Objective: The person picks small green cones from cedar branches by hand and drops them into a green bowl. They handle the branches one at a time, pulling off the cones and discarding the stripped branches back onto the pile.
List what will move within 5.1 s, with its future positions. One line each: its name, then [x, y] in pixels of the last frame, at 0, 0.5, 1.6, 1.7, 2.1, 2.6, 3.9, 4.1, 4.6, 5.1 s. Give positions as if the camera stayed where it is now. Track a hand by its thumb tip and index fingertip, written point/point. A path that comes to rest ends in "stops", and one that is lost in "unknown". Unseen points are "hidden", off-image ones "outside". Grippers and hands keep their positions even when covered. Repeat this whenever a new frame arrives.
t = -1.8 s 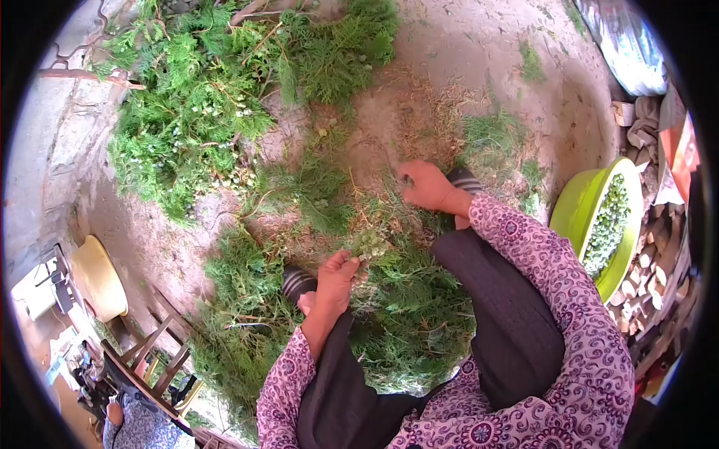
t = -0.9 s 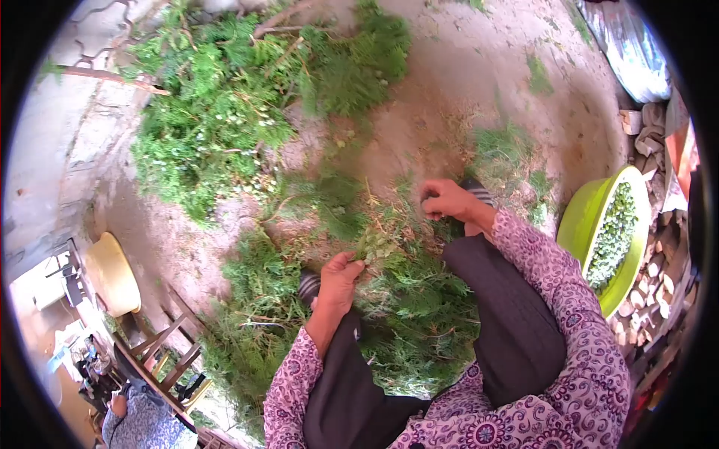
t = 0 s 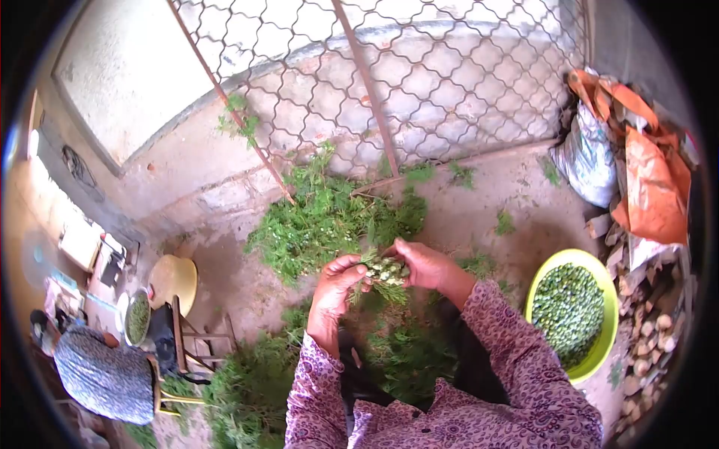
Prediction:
small cedar sprig with green cones: [384, 273] [364, 251] [366, 279] [367, 281] [370, 281] [360, 276] [364, 291] [361, 284] [357, 281] [360, 277]
left hand: [361, 267]/[358, 258] [344, 243]/[347, 240] [368, 253]/[370, 255] [368, 256]/[369, 260] [368, 257]/[372, 262] [351, 252]/[355, 257] [361, 275]/[363, 277] [355, 268]/[358, 271] [351, 260]/[353, 261] [362, 264]/[363, 262]
right hand: [396, 241]/[385, 257] [375, 242]/[371, 235] [371, 262]/[373, 255] [371, 263]/[373, 256] [375, 262]/[376, 262] [384, 243]/[383, 242] [372, 263]/[371, 270] [375, 257]/[372, 262] [366, 267]/[369, 265] [377, 260]/[378, 262]

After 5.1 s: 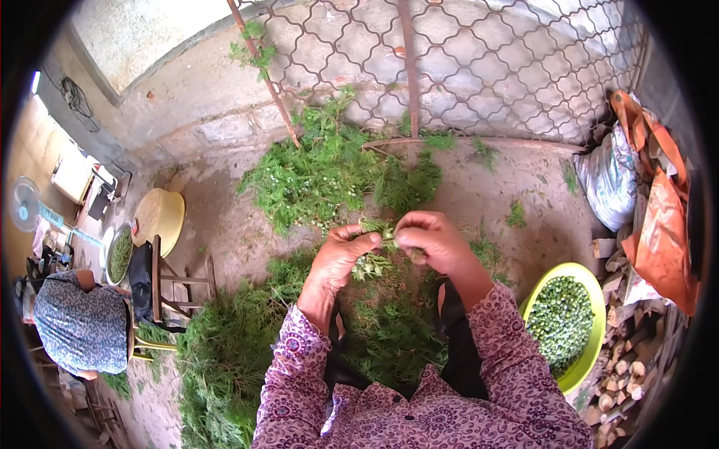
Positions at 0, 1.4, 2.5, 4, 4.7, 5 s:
small cedar sprig with green cones: [374, 253] [379, 255] [379, 251] [374, 239] [369, 226] [390, 225]
left hand: [379, 237]/[379, 234] [374, 247]/[377, 239] [370, 242]/[376, 237] [357, 227]/[361, 220] [363, 221]/[369, 215] [382, 216]/[387, 213]
right hand: [400, 237]/[400, 239] [410, 242]/[401, 244] [407, 228]/[401, 242] [573, 285]/[576, 284] [373, 237]/[380, 222] [396, 232]/[403, 224]

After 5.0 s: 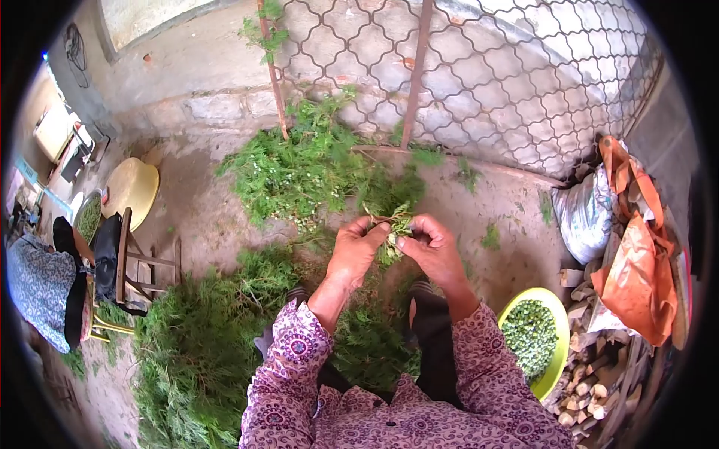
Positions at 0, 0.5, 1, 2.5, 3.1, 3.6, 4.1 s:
small cedar sprig with green cones: [393, 232] [407, 227] [393, 234] [394, 256] stops
left hand: [387, 222]/[390, 220] [401, 223]/[404, 218] [379, 220]/[386, 227] [388, 243]/[390, 237] [379, 229]/[375, 225] [385, 237]/[382, 229] [384, 238]/[388, 235]
right hand: [400, 240]/[407, 233] [412, 245]/[420, 242] [405, 248]/[403, 253] [403, 250]/[401, 243] [408, 252]/[402, 241] [399, 259]/[394, 247] [408, 260]/[396, 245]

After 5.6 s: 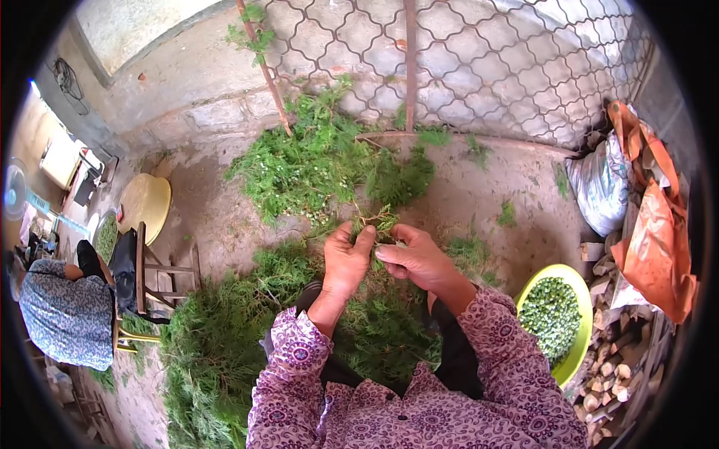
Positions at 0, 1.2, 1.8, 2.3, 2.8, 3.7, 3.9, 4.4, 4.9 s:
small cedar sprig with green cones: [379, 230] [366, 229] [311, 279] [208, 333] [261, 381] hidden hidden hidden hidden
small dark snips: hidden [542, 248] [527, 300] [517, 327] hidden hidden hidden hidden hidden
left hand: [372, 226]/[372, 229] [356, 224]/[359, 222] [298, 270]/[300, 270] [197, 332]/[201, 327] [269, 387]/[260, 381] [291, 388]/[275, 373] [295, 389]/[278, 374] stops
right hand: [380, 248]/[382, 244] [546, 242]/[548, 237] [516, 353]/[522, 351] [510, 332]/[517, 323] [487, 351]/[493, 342] [478, 358]/[484, 349] stops

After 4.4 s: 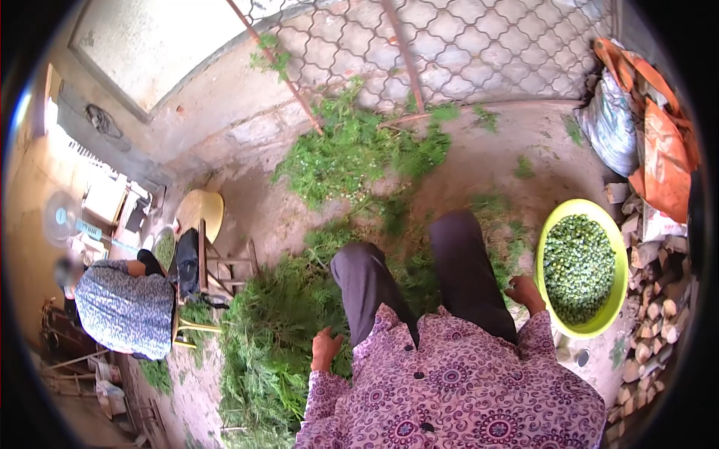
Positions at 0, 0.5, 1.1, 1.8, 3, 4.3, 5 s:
large leafy cedar branch: [336, 164] [336, 164] [336, 164] [336, 164] [363, 161] [405, 169] [405, 169]
leafy cedar branch with thin stem: hidden hidden hidden hidden hidden [367, 185] [365, 225]
small dark snips: hidden hidden hidden [443, 219] [455, 209] [460, 215] [455, 204]
left hand: [342, 337]/[329, 328] [342, 336]/[330, 328] [325, 250]/[317, 245] [331, 169]/[315, 163] [385, 186]/[382, 177] [372, 184]/[371, 179] [368, 186]/[366, 176]
right hand: [507, 293]/[512, 284] [509, 291]/[513, 281] [471, 202]/[474, 197] [444, 223]/[445, 219] [453, 209]/[456, 212] [460, 214]/[461, 218] [453, 206]/[453, 206]

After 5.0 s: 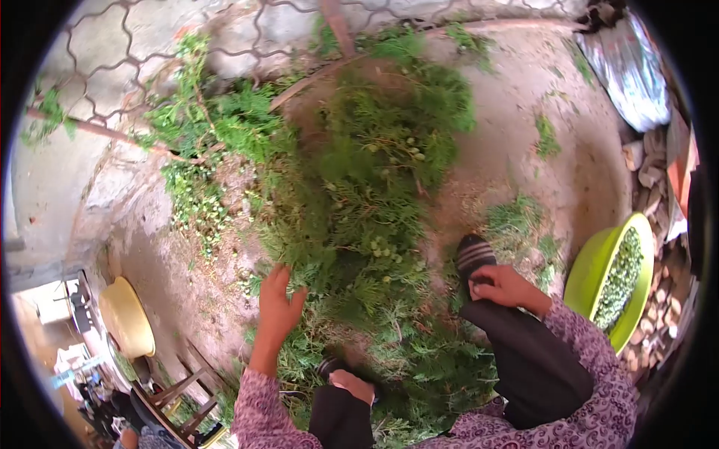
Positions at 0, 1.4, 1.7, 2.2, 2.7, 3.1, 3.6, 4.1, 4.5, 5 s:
leafy cedar branch with thin stem: [294, 230] [294, 230] [294, 230] [294, 230] [294, 230] outside outside outside outside outside
small dark snips: [480, 281] hidden [396, 330] [455, 447] outside hidden hidden outside hidden outside
left hand: [303, 291]/[289, 266] outside outside outside outside outside outside outside outside outside
right hand: [479, 290]/[474, 279] [416, 349]/[411, 341] [399, 339]/[401, 329] outside/[438, 430] outside unknown

